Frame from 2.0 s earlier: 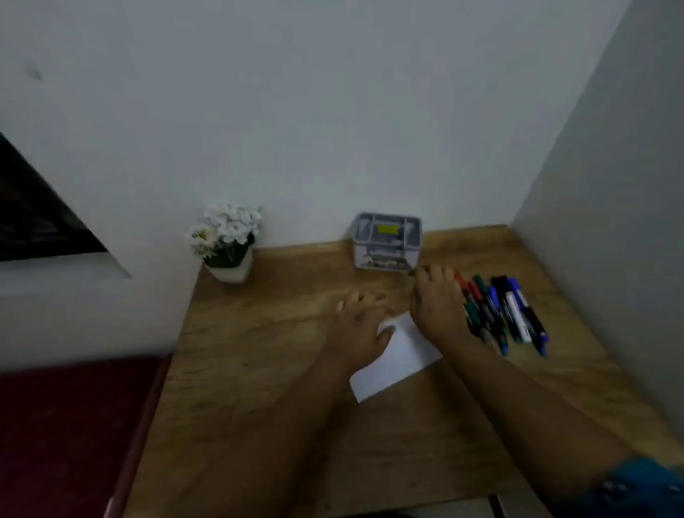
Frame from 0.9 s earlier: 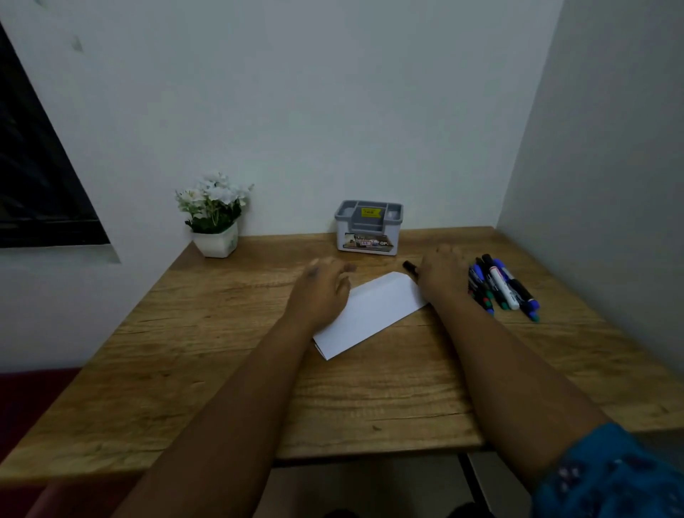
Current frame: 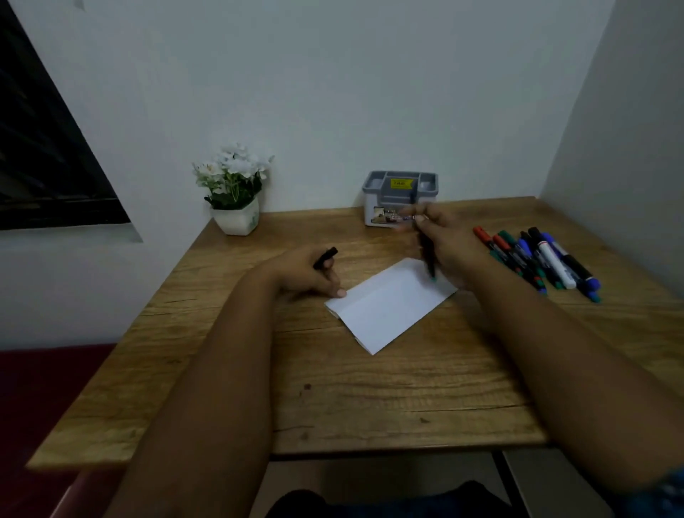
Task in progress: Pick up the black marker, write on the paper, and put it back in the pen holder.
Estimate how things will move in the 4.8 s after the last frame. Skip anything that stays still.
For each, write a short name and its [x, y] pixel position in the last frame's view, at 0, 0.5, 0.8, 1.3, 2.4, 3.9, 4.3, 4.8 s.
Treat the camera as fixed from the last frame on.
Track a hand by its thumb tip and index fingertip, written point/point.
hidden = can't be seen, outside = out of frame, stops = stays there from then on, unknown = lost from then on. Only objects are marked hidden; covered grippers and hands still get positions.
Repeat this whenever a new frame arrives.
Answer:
black marker: [426, 248] [391, 256] [385, 261] [383, 266] [384, 264] [389, 262] stops
black marker cap: [325, 257] [337, 268] stops
folded white paper: [390, 303] [403, 299] stops
right hand: [415, 216]/[400, 210] [361, 261]/[356, 275] [354, 297]/[346, 299] [353, 302]/[356, 303] [357, 296]/[357, 297] [361, 296]/[360, 296] [368, 288]/[364, 290] [366, 291]/[365, 293]

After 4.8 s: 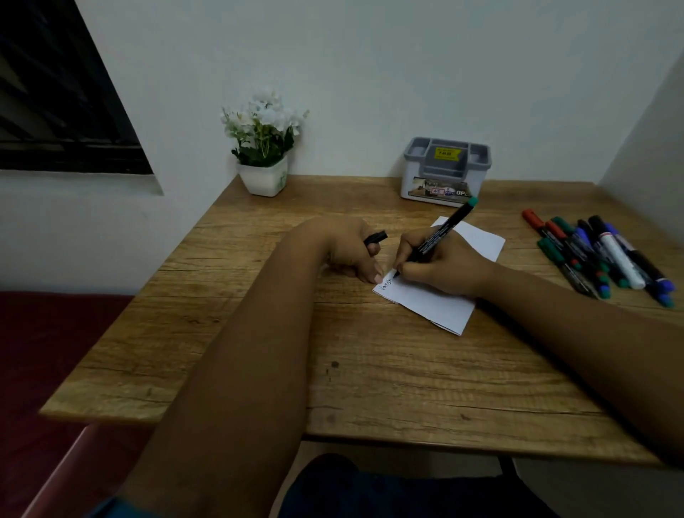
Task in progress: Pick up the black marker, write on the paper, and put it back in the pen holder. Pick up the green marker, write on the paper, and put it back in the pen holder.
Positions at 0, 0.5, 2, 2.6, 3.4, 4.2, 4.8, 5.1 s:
black marker: [439, 234] [469, 194] [431, 142] [332, 138] stops
black marker cap: [375, 238] [380, 221] hidden [330, 129] stops
green marker: [566, 268] [566, 268] [566, 268] [566, 268] [566, 268] [566, 268] [483, 230] [444, 235]
green marker cap: [550, 251] [550, 251] [550, 251] [550, 251] [550, 251] [550, 251] [467, 222] [446, 221]
gray pen holder: [446, 172] [446, 172] [446, 172] [446, 172] [367, 164] [371, 168] stops
left hand: [376, 281]/[370, 250] [385, 257]/[377, 236] [392, 209]/[381, 184] [395, 210]/[383, 184] [382, 208]/[364, 184] [460, 231]/[450, 231] [455, 235]/[469, 187] [440, 228]/[437, 235]
right hand: [401, 269]/[401, 271] [447, 183]/[428, 198] [444, 136]/[456, 127] [450, 177]/[504, 143] [383, 186]/[415, 139] [592, 226]/[583, 224] [479, 229]/[474, 224] [440, 237]/[435, 234]

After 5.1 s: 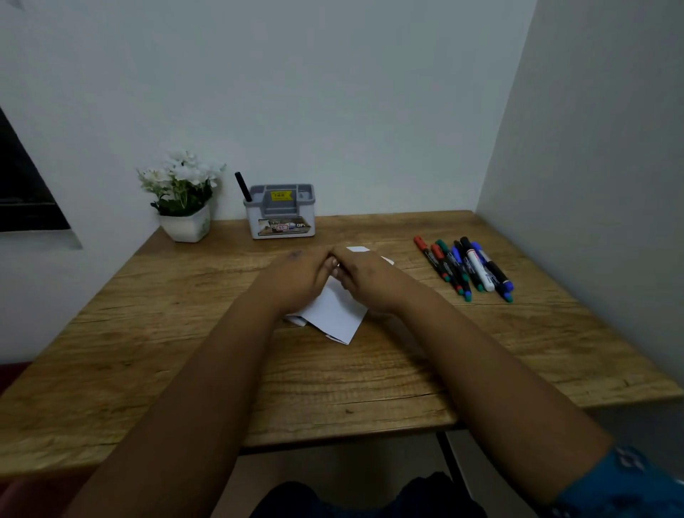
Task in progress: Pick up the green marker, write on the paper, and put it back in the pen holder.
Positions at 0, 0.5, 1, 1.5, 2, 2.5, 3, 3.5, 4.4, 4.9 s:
green marker: [337, 263] [331, 257] [344, 257] [363, 257] [357, 252] [347, 257] [347, 259] [347, 255] stops
green marker cap: [338, 251] [307, 253] [273, 254] [275, 265] [282, 275] stops
left hand: [333, 258]/[334, 264] [326, 251]/[327, 256] [310, 248]/[268, 268] [306, 270]/[286, 282] [307, 301]/[314, 285] [306, 301]/[310, 291] stops
right hand: [333, 265]/[331, 263] [326, 263]/[327, 257] [343, 258]/[334, 244] [329, 234]/[324, 261] [327, 280]/[326, 282] [319, 286]/[318, 286] stops

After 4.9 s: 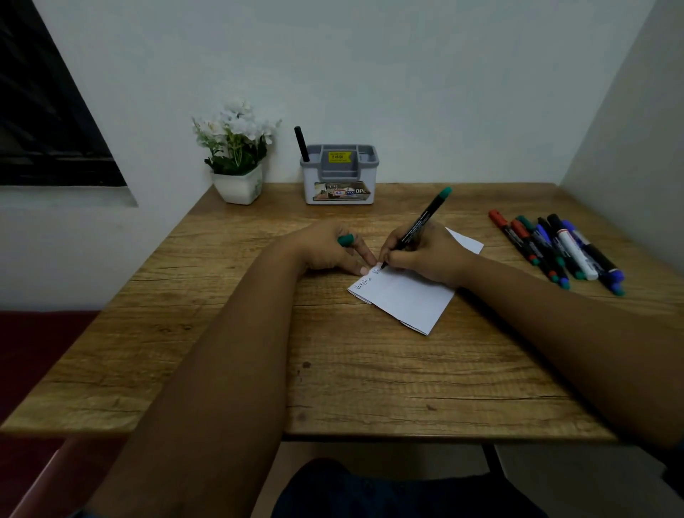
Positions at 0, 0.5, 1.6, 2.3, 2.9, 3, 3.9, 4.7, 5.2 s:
green marker: [419, 223] [429, 216] [425, 222] [427, 218] [436, 198] [440, 194] [419, 203] [354, 195] [359, 111]
green marker cap: [346, 240] [346, 241] [347, 241] [348, 240] [344, 226] [348, 228] [367, 211] [326, 194] [365, 86]
left hand: [366, 275]/[372, 264] [367, 277]/[372, 265] [369, 275]/[376, 262] [369, 275]/[376, 263] [352, 207]/[361, 221] [355, 208]/[367, 222] [384, 205]/[389, 216] [354, 185]/[343, 188] [308, 175]/[300, 168]
right hand: [386, 256]/[381, 257] [390, 242]/[387, 247] [392, 251]/[389, 253] [394, 248]/[392, 251] [414, 189]/[395, 204] [423, 185]/[398, 196] [390, 207]/[383, 206] [365, 200]/[363, 191] [357, 126]/[377, 58]

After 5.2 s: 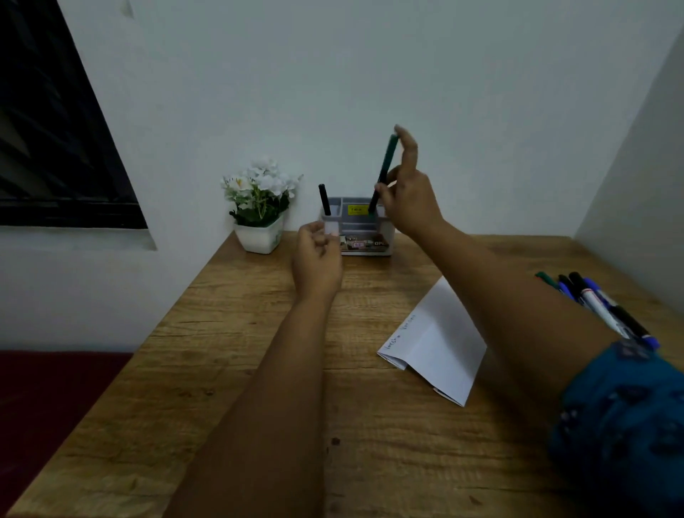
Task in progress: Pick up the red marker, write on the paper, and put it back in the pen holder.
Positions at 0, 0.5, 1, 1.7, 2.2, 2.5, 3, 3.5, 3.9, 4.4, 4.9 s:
green marker: [384, 173] [383, 205] stops
green marker cap: [390, 151] [383, 197] stops
red marker: [542, 297] [542, 297] [542, 297] [434, 280] [427, 281] [475, 252] [474, 284] [462, 281] [458, 282] [462, 275] [459, 275]
red marker cap: [524, 278] [524, 278] [524, 278] [438, 280] [379, 281] hidden hidden hidden hidden hidden hidden
left hand: [333, 231]/[325, 224] [367, 253]/[359, 239] [416, 263]/[404, 278] [424, 285]/[422, 281] [418, 279]/[411, 276] [416, 327]/[412, 303] [418, 340]/[421, 314] [409, 328]/[415, 315] [408, 328]/[412, 316] [409, 328]/[415, 314] [406, 328]/[419, 318]
right hand: [380, 186]/[402, 127] [392, 197]/[394, 174] [547, 285]/[546, 285] [443, 281]/[433, 275] [442, 281]/[409, 260] [468, 262]/[458, 245] [437, 286]/[436, 293] [427, 305]/[422, 307] [424, 303]/[420, 305] [428, 301]/[425, 299] [427, 305]/[423, 306]

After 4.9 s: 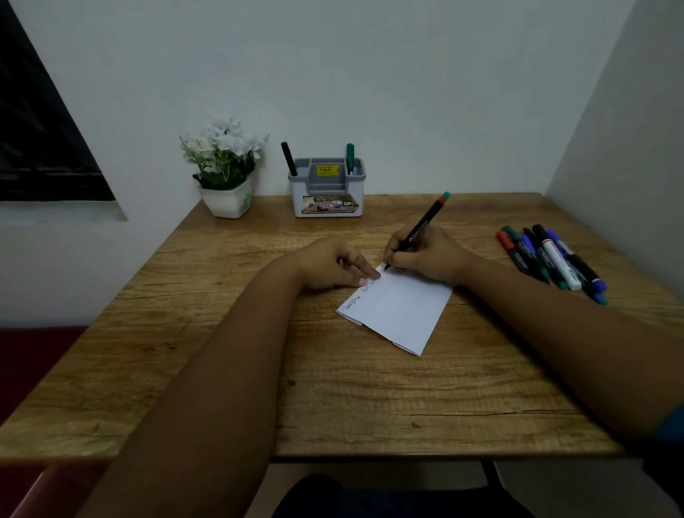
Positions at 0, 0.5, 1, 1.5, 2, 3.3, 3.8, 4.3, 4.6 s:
red marker: [419, 228] [421, 226] [422, 227] [426, 222] [427, 223] [408, 213] [342, 219] [337, 128] [322, 121]
red marker cap: hidden hidden hidden hidden hidden [352, 229] [320, 209] [345, 105] [325, 100]
left hand: [367, 282]/[381, 272] [367, 284]/[380, 273] [365, 282]/[379, 272] [368, 282]/[379, 272] [367, 282]/[381, 272] [377, 222]/[376, 225] [339, 213]/[336, 212] [290, 192]/[278, 180] [301, 193]/[287, 180]
right hand: [389, 259]/[385, 261] [390, 257]/[387, 258] [390, 255]/[389, 256] [392, 248]/[392, 252] [394, 252]/[393, 252] [384, 215]/[382, 220] [361, 220]/[368, 183] [341, 141]/[357, 76] [335, 125]/[331, 81]

